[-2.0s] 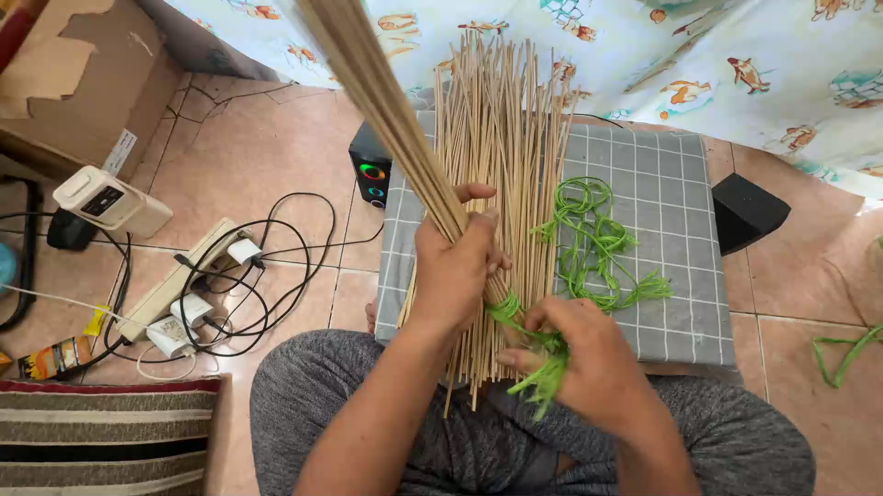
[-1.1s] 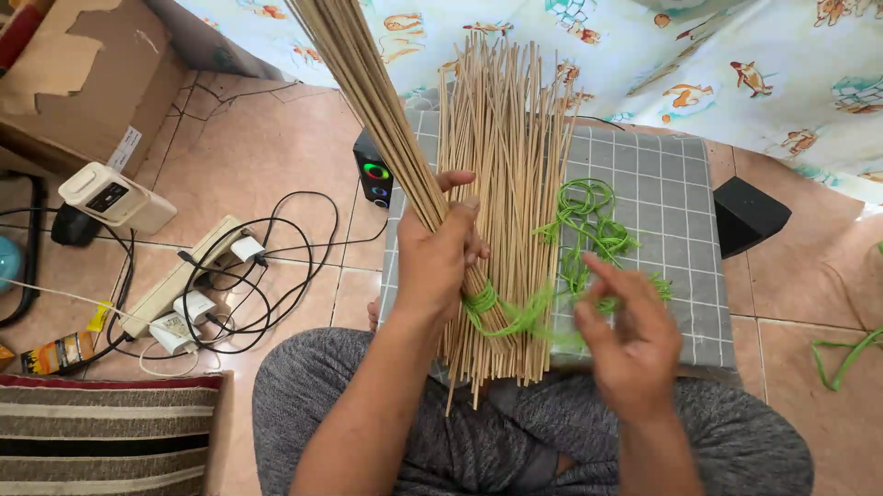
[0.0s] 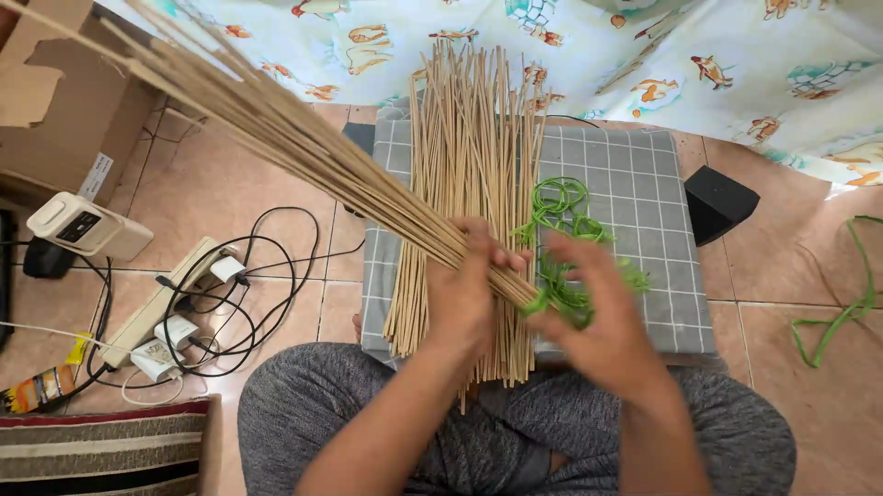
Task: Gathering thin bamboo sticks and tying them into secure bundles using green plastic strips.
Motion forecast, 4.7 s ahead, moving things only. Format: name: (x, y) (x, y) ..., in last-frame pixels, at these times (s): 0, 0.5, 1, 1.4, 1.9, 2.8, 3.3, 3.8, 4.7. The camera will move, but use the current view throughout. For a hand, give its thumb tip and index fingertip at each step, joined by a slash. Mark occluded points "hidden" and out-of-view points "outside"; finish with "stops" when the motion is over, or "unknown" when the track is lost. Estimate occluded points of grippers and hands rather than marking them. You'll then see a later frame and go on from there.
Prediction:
bundle of bamboo sticks: (338, 165) (313, 170) (267, 203) (283, 185) (408, 168) (422, 197) hidden hidden hidden
green plastic strip: (552, 296) (530, 313) (560, 307) (601, 264) (685, 294) stops
pile of loose bamboo sticks: (469, 193) (469, 193) (469, 193) (469, 193) (469, 193) (469, 193) (477, 238) (458, 217) (500, 227)
left hand: (473, 220)/(472, 225) (438, 207)/(450, 213) (346, 196)/(360, 204) (388, 207)/(416, 215) (474, 247)/(464, 215) (420, 238)/(394, 216) (413, 209)/(396, 214) (438, 216)/(429, 221) (439, 229)/(423, 215)
right hand: (517, 315)/(544, 234) (507, 315)/(521, 281) (545, 307)/(555, 286) (566, 278)/(611, 228) (473, 365)/(500, 268) (559, 270)/(592, 232) (546, 282)/(553, 257) (479, 317)/(490, 262) (517, 294)/(516, 253)

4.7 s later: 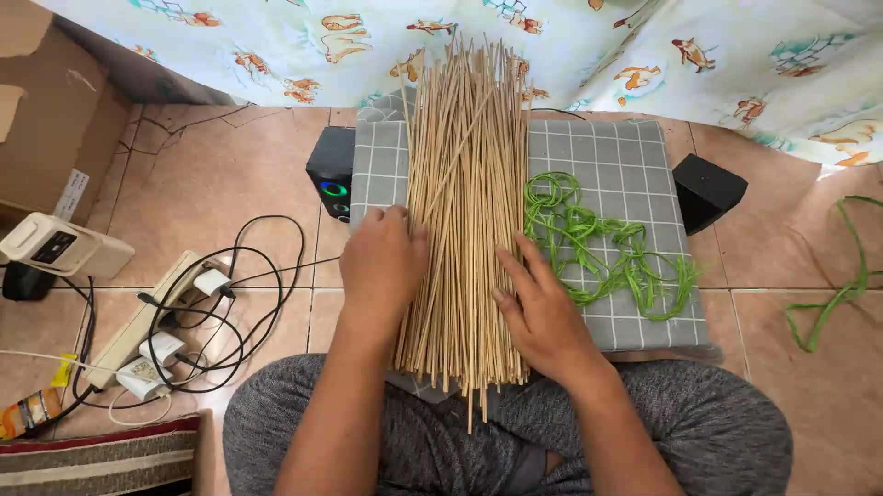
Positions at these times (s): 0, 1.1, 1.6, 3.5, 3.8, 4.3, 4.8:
green plastic strip: (660, 285) (660, 285) (634, 249) (494, 235) (488, 244) (495, 268) (612, 304)
pile of loose bamboo sticks: (466, 223) (465, 224) (427, 237) stops
left hand: (417, 230)/(401, 217) (454, 228)/(436, 203) (490, 224)/(475, 191) (232, 176)/(225, 146) (240, 178)/(212, 144) (268, 171)/(255, 142) (532, 270)/(559, 236)
right hand: (498, 291)/(496, 251) (583, 263)/(599, 241) (648, 241)/(649, 219) (795, 294)/(786, 270) unknown

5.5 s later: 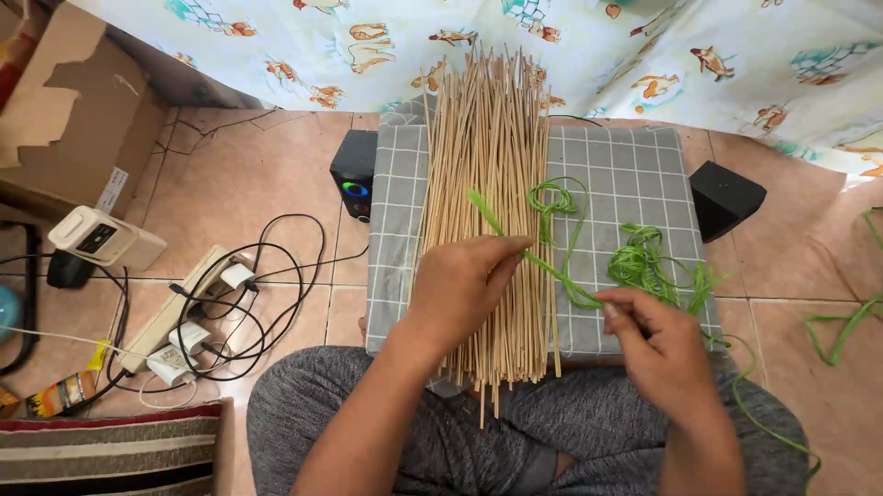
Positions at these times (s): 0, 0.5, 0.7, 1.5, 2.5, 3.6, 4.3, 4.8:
green plastic strip: (607, 306) (667, 341) (704, 344) (721, 339) stops
pile of loose bamboo sticks: (486, 220) (486, 220) (486, 220) (492, 225) (468, 217) (483, 225) (500, 216) (500, 216)
bundle of bamboo sticks: hidden hidden hidden hidden (432, 204) (434, 214) (487, 189) (486, 189)
left hand: (512, 260)/(525, 241) (538, 262)/(553, 240) (458, 224)/(450, 208) (472, 256)/(439, 243) (444, 245)/(418, 236) (444, 252)/(432, 243) (491, 266)/(481, 237) (492, 282)/(489, 254)
right hand: (613, 316)/(599, 295) (604, 291)/(596, 244) (583, 287)/(573, 258) (489, 299)/(510, 246) (493, 295)/(515, 248) (519, 287)/(517, 246) (464, 318)/(467, 277) (479, 312)/(466, 311)

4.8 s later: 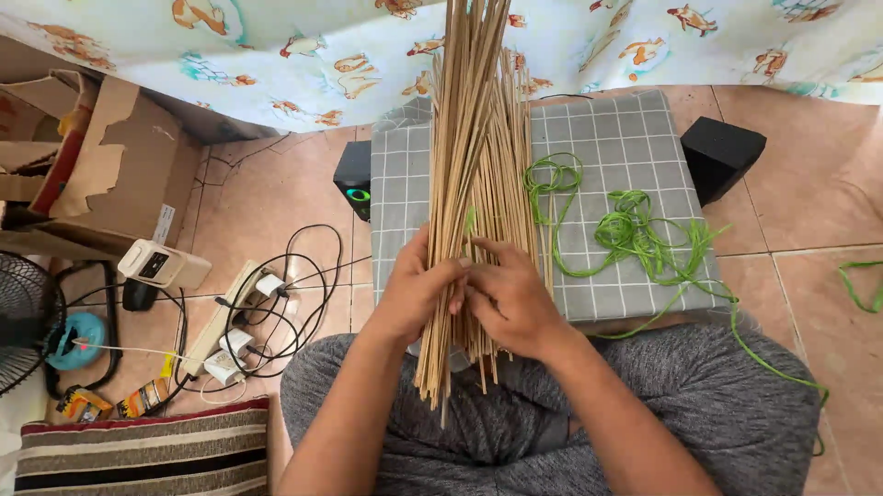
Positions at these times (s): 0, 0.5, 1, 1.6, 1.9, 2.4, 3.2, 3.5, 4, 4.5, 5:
green plastic strip: (711, 292) (711, 292) (711, 292) (690, 304) (678, 309) (684, 312) (675, 285) (692, 294) (707, 290) (702, 275) (696, 288)
bundle of bamboo sticks: (455, 179) (477, 182) (377, 123) (424, 119) (604, 152) (585, 129) (344, 158) (351, 166) (400, 166) (348, 215) (314, 268)
left hand: (467, 260)/(464, 236) (479, 273)/(477, 244) (410, 180)/(384, 175) (426, 202)/(415, 203) (494, 250)/(491, 235) (470, 246)/(482, 223) (437, 212)/(447, 229) (456, 227)/(458, 255) (444, 259)/(340, 217) (520, 308)/(530, 261) (475, 313)/(484, 300)
right hand: (465, 290)/(457, 291) (457, 312)/(462, 308) (457, 290)/(445, 276) (501, 265)/(492, 242) (499, 220)/(516, 176) (538, 203)/(527, 166) (471, 319)/(483, 267) (491, 323)/(493, 297) (515, 307)/(540, 317) (520, 314)/(525, 296) (531, 319)/(535, 312)

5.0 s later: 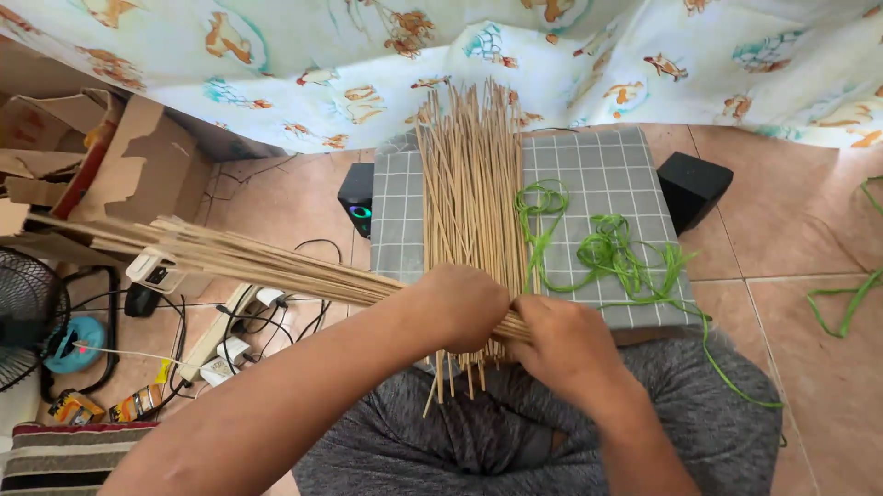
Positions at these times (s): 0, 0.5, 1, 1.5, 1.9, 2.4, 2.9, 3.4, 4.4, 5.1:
green plastic strip: (676, 306) (664, 302) (667, 301) (657, 305) (653, 309) (656, 311) (623, 322) (618, 325) (521, 335) (554, 352)
bundle of bamboo sticks: (317, 276) (313, 288) (348, 291) (349, 306) (352, 288) (361, 321) (354, 343) (339, 320) (278, 287) (329, 322)
left hand: (469, 324)/(477, 313) (479, 343)/(476, 327) (494, 349)/(489, 336) (470, 309)/(472, 280) (463, 295)/(461, 289) (483, 313)/(484, 278) (504, 337)/(515, 291) (469, 293)/(463, 295) (477, 310)/(463, 318) (498, 344)/(482, 346)
right hand: (521, 330)/(525, 323) (515, 336)/(515, 321) (628, 273)/(525, 251) (552, 298)/(585, 216) (539, 312)/(544, 237) (567, 266)/(557, 255) (506, 292)/(501, 302) (510, 317)/(499, 304) (548, 319)/(538, 303) (540, 317)/(533, 308)

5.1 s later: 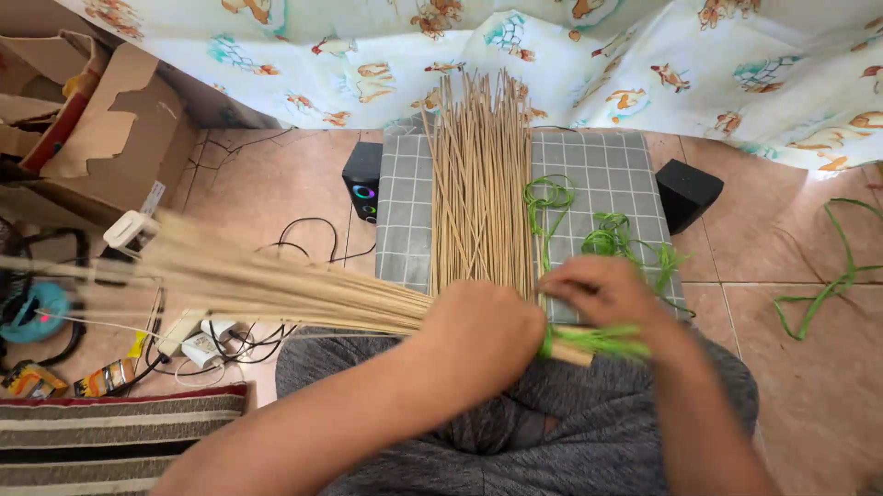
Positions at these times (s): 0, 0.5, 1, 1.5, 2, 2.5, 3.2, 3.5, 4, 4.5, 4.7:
green plastic strip: (573, 340) (568, 342) (544, 341) (549, 346) (509, 339) (518, 293) (516, 283) (505, 266) (505, 283) (502, 279) (501, 271)
bundle of bamboo sticks: (345, 299) (308, 295) (301, 290) (287, 299) (275, 314) (312, 341) (412, 403) (460, 398) (467, 394) (459, 397) (460, 402)
left hand: (512, 333)/(496, 334) (500, 315)/(491, 320) (486, 332)/(478, 331) (489, 335)/(476, 338) (471, 309)/(464, 316) (484, 297)/(476, 294) (515, 293)/(502, 334) (503, 268)/(506, 303) (514, 272)/(518, 274) (510, 274)/(513, 277) (522, 283)/(520, 279)
right hand: (550, 310)/(544, 301) (551, 289)/(541, 283) (567, 347)/(554, 332) (576, 370)/(559, 354) (551, 409)/(542, 391) (514, 353)/(506, 341) (537, 308)/(528, 318) (524, 277)/(520, 300) (518, 282)/(529, 306) (536, 298)/(522, 272) (520, 297)/(505, 282)

